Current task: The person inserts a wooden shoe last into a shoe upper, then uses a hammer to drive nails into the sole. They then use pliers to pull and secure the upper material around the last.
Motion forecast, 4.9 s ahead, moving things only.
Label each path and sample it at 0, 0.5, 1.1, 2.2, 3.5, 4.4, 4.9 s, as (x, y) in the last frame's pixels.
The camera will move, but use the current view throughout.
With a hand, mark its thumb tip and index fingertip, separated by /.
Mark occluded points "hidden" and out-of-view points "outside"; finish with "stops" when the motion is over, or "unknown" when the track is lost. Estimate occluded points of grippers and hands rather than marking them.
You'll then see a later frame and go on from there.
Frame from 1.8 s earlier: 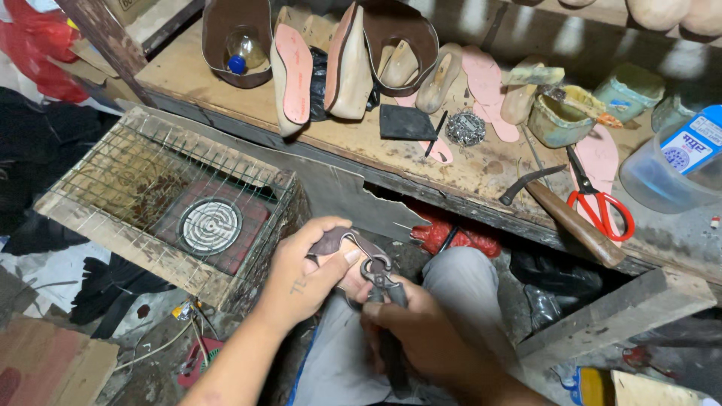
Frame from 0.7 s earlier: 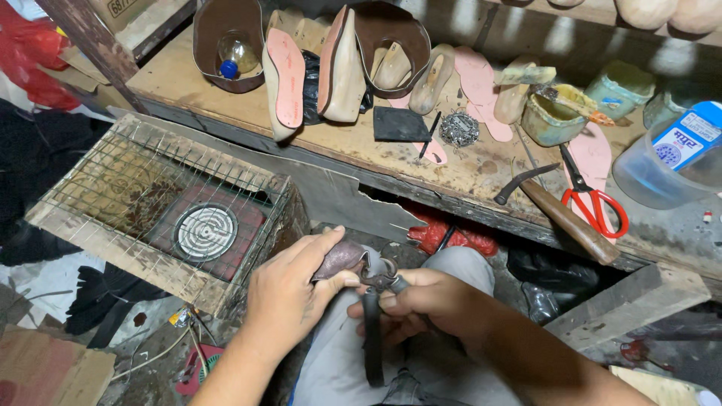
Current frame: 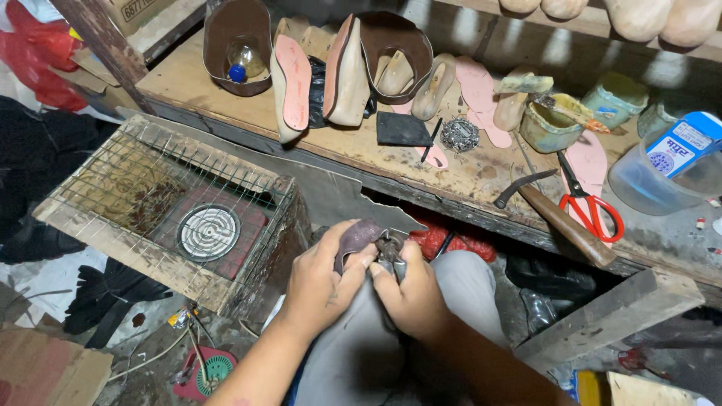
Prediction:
wooden shoe last with brown upper and pink insole: (354, 246) (327, 254) (339, 243) (402, 267) (407, 277) (404, 274) (406, 284)
metal pincer pliers with grey handles: (391, 262) (391, 272) (397, 248) (484, 276) (472, 281) (459, 284) (476, 296)
left hand: (370, 256)/(353, 222) (325, 254)/(301, 211) (341, 246)/(318, 196) (443, 277)/(460, 241) (451, 281)/(454, 256) (443, 269)/(443, 246) (449, 290)/(452, 259)
right hand: (374, 268)/(382, 247) (387, 282)/(368, 278) (390, 265)/(391, 244) (476, 297)/(491, 284) (477, 295)/(481, 286) (468, 302)/(467, 291) (488, 311)/(486, 304)

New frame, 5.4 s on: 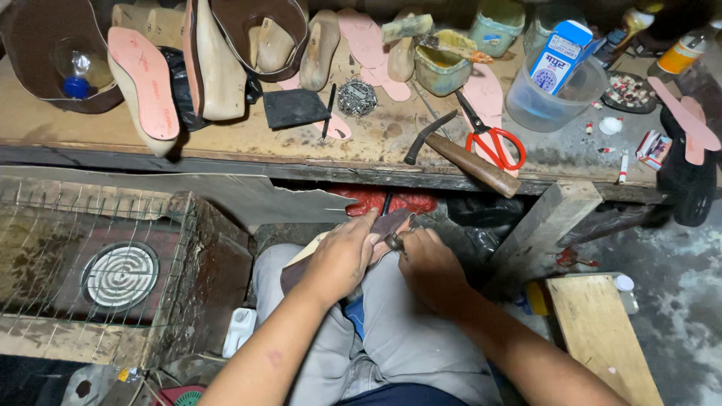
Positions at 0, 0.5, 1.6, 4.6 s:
wooden shoe last with brown upper and pink insole: (336, 248) (329, 268) (330, 264) (352, 229)
metal pincer pliers with grey handles: (404, 244) (412, 256) (402, 266) hidden
left hand: (371, 238)/(370, 210) (375, 257)/(372, 231) (370, 261)/(368, 230) (385, 231)/(381, 206)
right hand: (404, 255)/(403, 244) (424, 275)/(419, 265) (412, 278)/(408, 262) unknown

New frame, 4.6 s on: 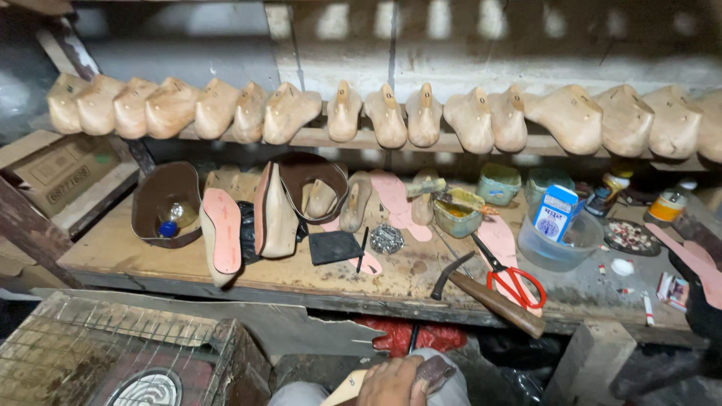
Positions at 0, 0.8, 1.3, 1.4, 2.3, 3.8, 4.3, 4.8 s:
wooden shoe last with brown upper and pink insole: (389, 383) outside outside outside outside (382, 403) (389, 403) outside
left hand: (423, 388)/(418, 357) outside/(414, 381) (418, 397)/(410, 369) (423, 405)/(415, 378) (432, 400)/(423, 374) (437, 392)/(430, 371) (440, 396)/(433, 371) (422, 397)/(418, 372)

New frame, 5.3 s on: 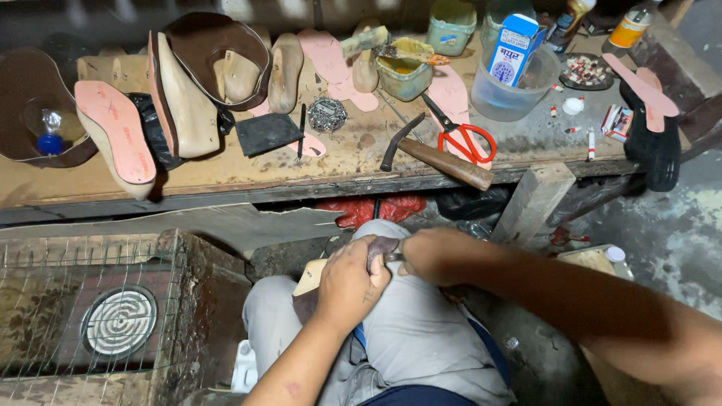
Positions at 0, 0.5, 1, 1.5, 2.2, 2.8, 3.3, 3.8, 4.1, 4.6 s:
wooden shoe last with brown upper and pink insole: (343, 273) (344, 274) (344, 267) (344, 265) (341, 250) (341, 256) (347, 244) (352, 237) (342, 255) (335, 278)
metal pincer pliers with grey handles: (400, 257) (404, 259) (396, 255) (399, 247) (386, 255) (392, 255) (401, 262) (344, 154) (356, 163) (356, 163)
cobbler's hammer with wooden handle: (438, 160) (438, 160) (438, 160) (438, 160) (438, 160) (438, 160) (438, 160) (438, 160) (439, 155) (446, 196)
left hand: (378, 260)/(373, 239) (380, 261)/(376, 239) (373, 250)/(370, 237) (372, 251)/(368, 234) (364, 235)/(366, 226) (360, 249)/(360, 228) (361, 239)/(351, 225) (363, 239)/(348, 221) (352, 274)/(322, 235) (335, 292)/(338, 257)
right hand: (406, 273)/(415, 261) (407, 276)/(411, 261) (401, 267)/(404, 253) (400, 274)/(408, 255) (380, 269)/(401, 256) (378, 278)/(396, 275) (388, 277)/(406, 281) (344, 170)/(349, 142) (394, 160)/(399, 136) (437, 213)/(443, 180)

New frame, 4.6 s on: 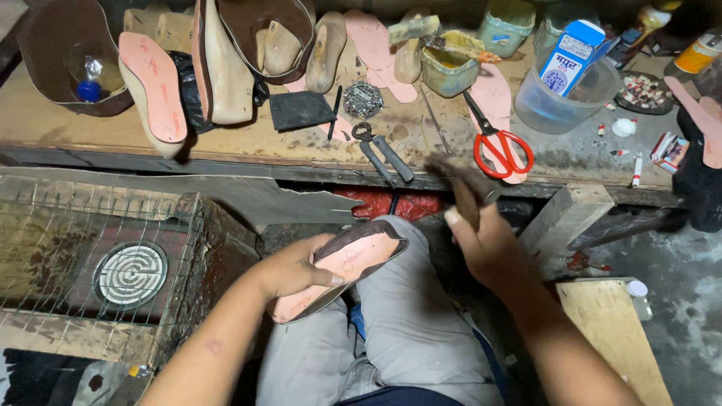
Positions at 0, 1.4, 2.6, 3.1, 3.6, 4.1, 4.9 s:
wooden shoe last with brown upper and pink insole: (341, 268) (347, 277) (324, 275) (333, 280) (315, 276) (308, 275) (221, 265)
cobbler's hammer with wooden handle: (467, 203) (428, 265) (391, 267) (447, 245) (430, 245) (400, 263) (496, 160)
left hand: (339, 283)/(347, 248) (348, 289)/(359, 252) (330, 285)/(326, 241) (329, 292)/(326, 248) (326, 296)/(337, 254) (326, 291)/(336, 249) (221, 256)/(175, 204)
right hand: (457, 220)/(469, 186) (437, 290)/(437, 272) (383, 292)/(393, 266) (429, 277)/(438, 274) (438, 283)/(443, 234) (413, 288)/(413, 244) (403, 184)/(409, 162)

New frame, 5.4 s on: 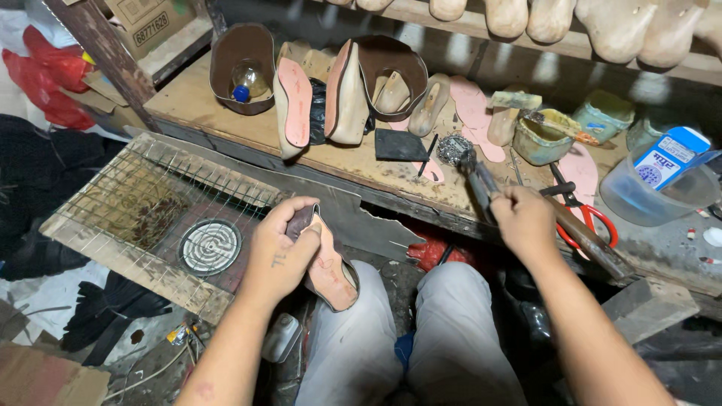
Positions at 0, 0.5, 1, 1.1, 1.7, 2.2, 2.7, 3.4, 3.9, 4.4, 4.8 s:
wooden shoe last with brown upper and pink insole: (323, 255) (337, 243) (344, 237) (345, 237) (334, 236) (333, 232) (337, 235) (328, 232) (333, 235) (357, 263) (350, 243)
metal pincer pliers with grey handles: (483, 186) (440, 211) (387, 218) (378, 222) (412, 204) (479, 146) (419, 173) (416, 174) (391, 236) (405, 274) (389, 255)
left hand: (317, 227)/(316, 203) (339, 217)/(335, 196) (347, 220)/(340, 194) (349, 220)/(340, 195) (332, 215)/(319, 191) (332, 214)/(318, 189) (338, 220)/(325, 196) (328, 221)/(317, 192) (340, 234)/(326, 205) (371, 272)/(370, 241) (361, 251)/(361, 221)
right hand: (497, 196)/(499, 196) (430, 218)/(424, 219) (363, 221)/(373, 206) (362, 221)/(375, 203) (400, 214)/(409, 203) (464, 165)/(470, 153) (421, 186)/(420, 173) (426, 169)/(429, 162) (393, 242)/(380, 237) (407, 301)/(399, 300) (375, 266)/(381, 260)

